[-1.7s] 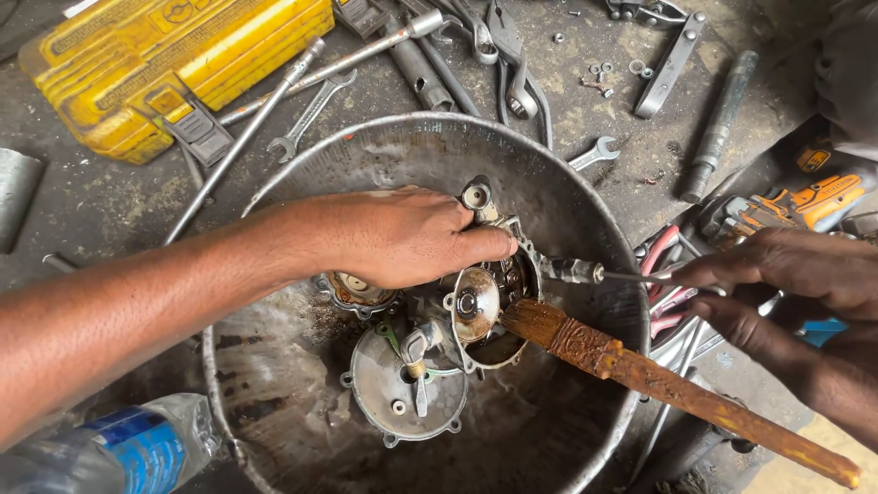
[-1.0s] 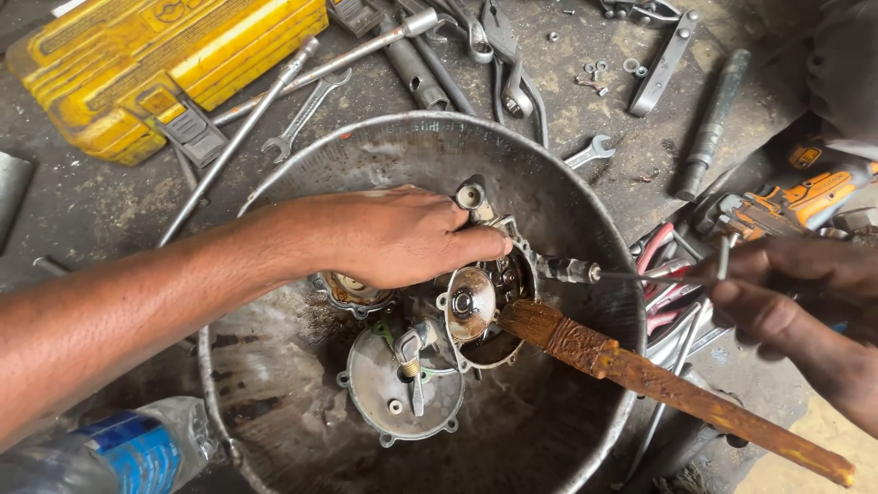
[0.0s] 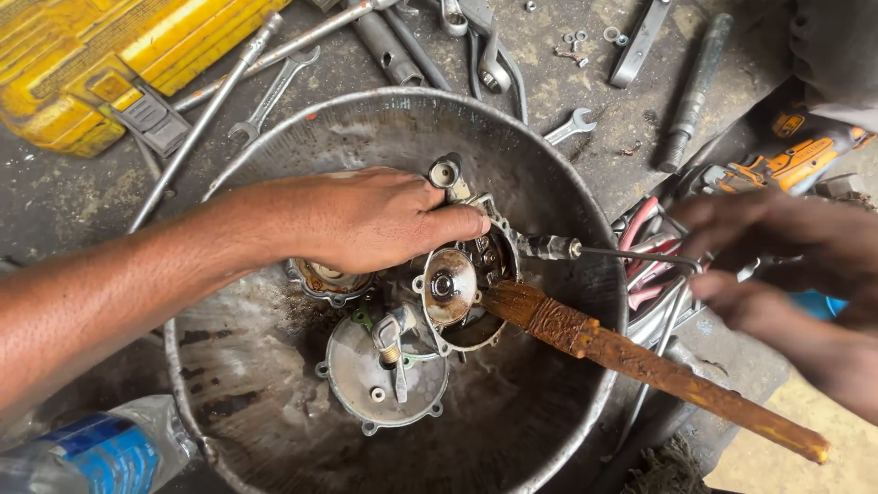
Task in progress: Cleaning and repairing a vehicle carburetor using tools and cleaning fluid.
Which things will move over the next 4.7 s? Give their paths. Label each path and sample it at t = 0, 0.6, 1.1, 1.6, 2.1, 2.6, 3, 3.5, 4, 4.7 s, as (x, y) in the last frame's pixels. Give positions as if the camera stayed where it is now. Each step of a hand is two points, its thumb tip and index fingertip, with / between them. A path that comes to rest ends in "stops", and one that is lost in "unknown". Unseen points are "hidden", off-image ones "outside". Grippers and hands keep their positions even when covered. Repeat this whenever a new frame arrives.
L-shaped Allen key: (642, 257) (644, 265) (643, 267) (649, 267) (615, 260) (639, 273) (653, 257) (644, 261) (669, 257) (597, 259)
left hand: (485, 224)/(444, 256) (481, 227)/(438, 259) (479, 234)/(465, 253) (476, 230)/(452, 250) (469, 230)/(427, 265) (473, 230)/(441, 255) (469, 227)/(432, 260) (469, 228)/(430, 257) (468, 230)/(428, 263) (465, 229)/(425, 269)
right hand: (700, 296)/(676, 257) (721, 270)/(720, 262) (698, 302)/(661, 272) (698, 262)/(675, 213) (699, 313)/(651, 224) (670, 294)/(659, 276) (687, 281)/(663, 233) (701, 313)/(646, 233) (691, 270)/(662, 251) (662, 294)/(634, 272)

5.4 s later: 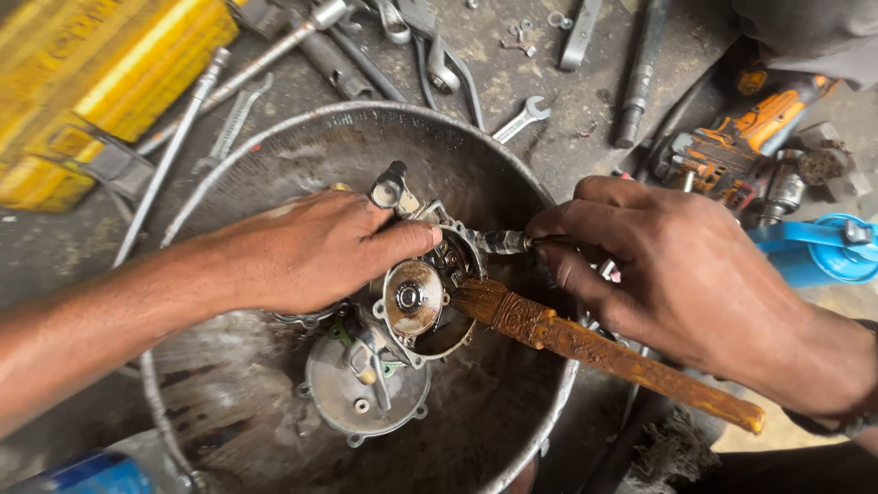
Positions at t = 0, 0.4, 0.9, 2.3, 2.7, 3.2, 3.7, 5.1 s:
metal carburetor body: (423, 281) (403, 294) (405, 320) (416, 314) (419, 339) (485, 354) (503, 370) (446, 358)
L-shaped Allen key: (562, 240) (641, 248) (647, 248) (690, 209) (642, 210) (570, 328) (551, 317) (667, 183)
brown wooden-handled brush: (594, 349) (636, 352) (685, 380) (641, 316) stops
small brass screw: hidden hidden (545, 242) (487, 302) stops
left hand: (430, 232)/(387, 262) (397, 265)/(308, 324) (415, 267)/(279, 369) (446, 290)/(312, 271) (453, 241)/(302, 330) (525, 237)/(371, 353) (541, 254)/(398, 371) (491, 251)/(352, 365)
right hand: (567, 262)/(546, 232) (585, 271)/(574, 230) (588, 270)/(577, 247) (657, 217)/(633, 215) (657, 216)/(633, 192) (618, 385)/(596, 342) (611, 384)/(548, 329) (688, 205)/(675, 175)

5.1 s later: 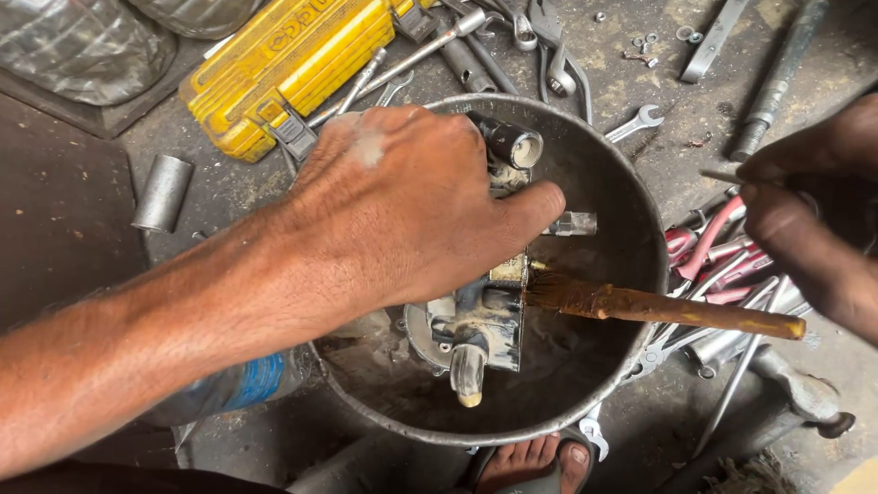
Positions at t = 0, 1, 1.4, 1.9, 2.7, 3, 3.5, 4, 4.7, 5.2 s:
metal carburetor body: (491, 274) (448, 273) (450, 266) (455, 238) (439, 217) (474, 220) (479, 196) (498, 188) (577, 231) (555, 232)
L-shaped Allen key: (727, 176) (674, 376) stops
long red-handled screwdriver: hidden hidden hidden (759, 190) (791, 140) (740, 140) outside (695, 268) (740, 328) (761, 347)
left hand: (537, 204)/(425, 263) (485, 225)/(383, 237) (486, 217)/(371, 230) (451, 149)/(403, 210) (416, 144)/(424, 162) (471, 172)/(440, 189) (506, 60)/(375, 154) (467, 62)/(401, 165) (592, 119)/(446, 221) (571, 133)/(444, 199)
right hand: (761, 204)/(752, 175) (643, 303)/(646, 302) (653, 282)/(655, 281) (775, 222)/(724, 214) (845, 201)/(801, 132) (805, 238)/(752, 130) (853, 176)/(837, 173) (702, 296)/(684, 294) (666, 254)/(660, 248) (671, 265)/(685, 252)

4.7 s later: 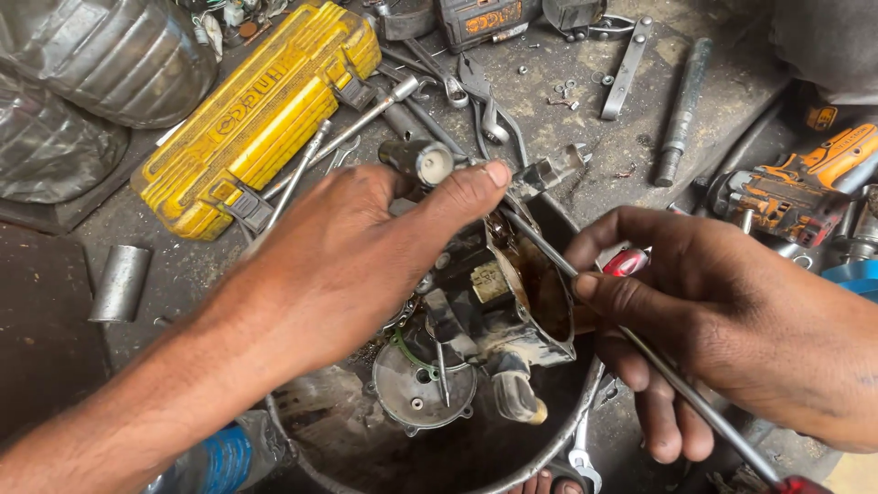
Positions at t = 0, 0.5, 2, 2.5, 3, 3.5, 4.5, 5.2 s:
metal carburetor body: (494, 281) (481, 282) (364, 273) (387, 270) (381, 276) (380, 288) (374, 285) (372, 288)
long red-handled screwdriver: (645, 350) (664, 365) (757, 272) (686, 329) (660, 320) stops
left hand: (490, 184)/(378, 286) (478, 196)/(380, 263) (365, 214)/(318, 211) (374, 196)/(318, 249) (378, 203)/(328, 259) (383, 220)/(344, 263) (378, 218)/(366, 220) (379, 223)/(356, 241)
right hand: (587, 287)/(587, 280) (593, 296)/(606, 282) (708, 199)/(699, 196) (663, 291)/(654, 282) (654, 294)/(652, 282) (644, 282)/(645, 282) (639, 284)/(638, 269) (664, 234)/(659, 228)

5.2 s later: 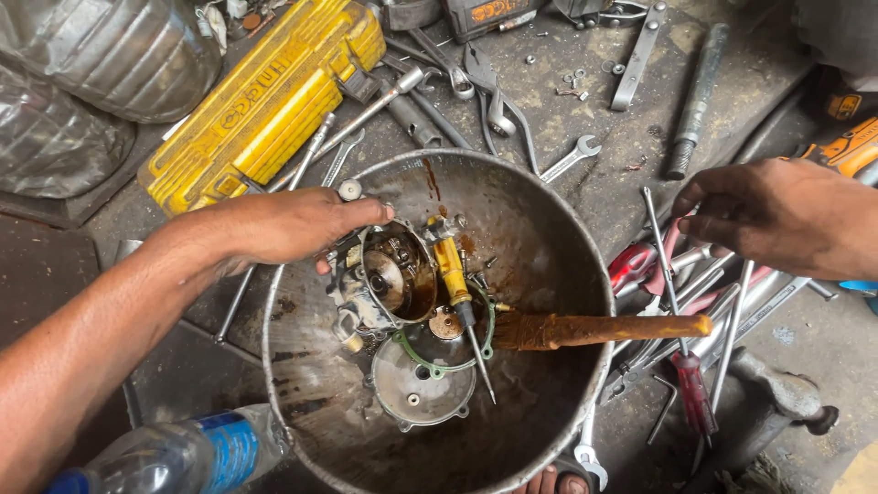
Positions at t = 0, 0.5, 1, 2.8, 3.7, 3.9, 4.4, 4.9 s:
metal carburetor body: (384, 277) (381, 270) (366, 269) (393, 253) stops
clear plastic bottle with blue cap and label: (171, 457) (171, 457) hidden outside (484, 222) (539, 184) (570, 136) (585, 129)
left hand: (391, 213)/(369, 230) (391, 203)/(369, 222) (368, 205)/(345, 212) (398, 181)/(403, 189) (398, 180)/(406, 176) (400, 177)/(409, 178) (396, 174)/(410, 180) (399, 181)/(411, 187)
right hand: (689, 228)/(683, 222) (691, 221)/(689, 212) (719, 224)/(716, 214) outside/(178, 401) unknown

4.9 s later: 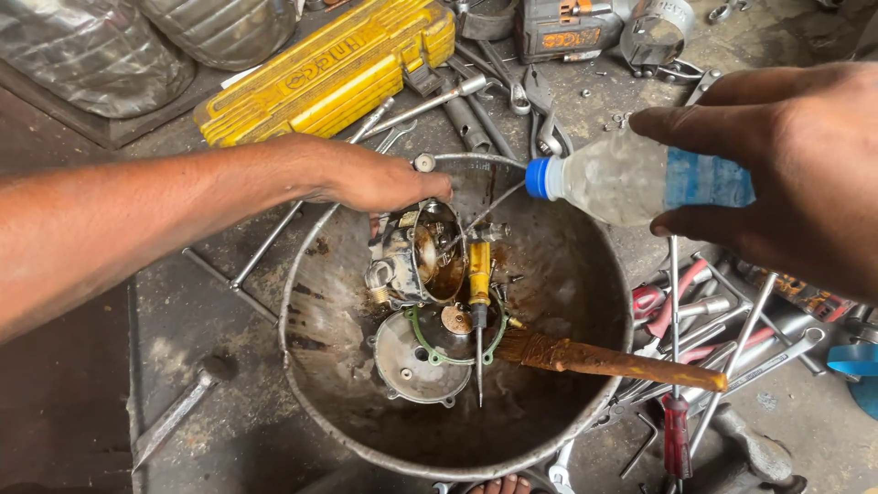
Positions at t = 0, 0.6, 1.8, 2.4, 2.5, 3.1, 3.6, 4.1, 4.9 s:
clear plastic bottle with blue cap and label: (645, 178) (663, 179) (676, 161) (676, 160) (676, 160) (674, 156) (676, 155) (672, 145) (688, 149)
left hand: (448, 187)/(449, 197) (449, 187)/(444, 198) (451, 187)/(434, 201) (452, 186)/(437, 206) (452, 185)/(440, 204) (456, 189)/(438, 208) (452, 186)/(438, 205) (453, 190)/(444, 212) (450, 210)/(425, 204)
right hand: (671, 231)/(640, 119) (686, 228)/(658, 120) (694, 214)/(679, 92) (692, 214)/(677, 94) (690, 215)/(676, 96) (688, 210)/(675, 96) (687, 206)/(673, 90) (678, 200)/(667, 79) (679, 208)/(678, 92)

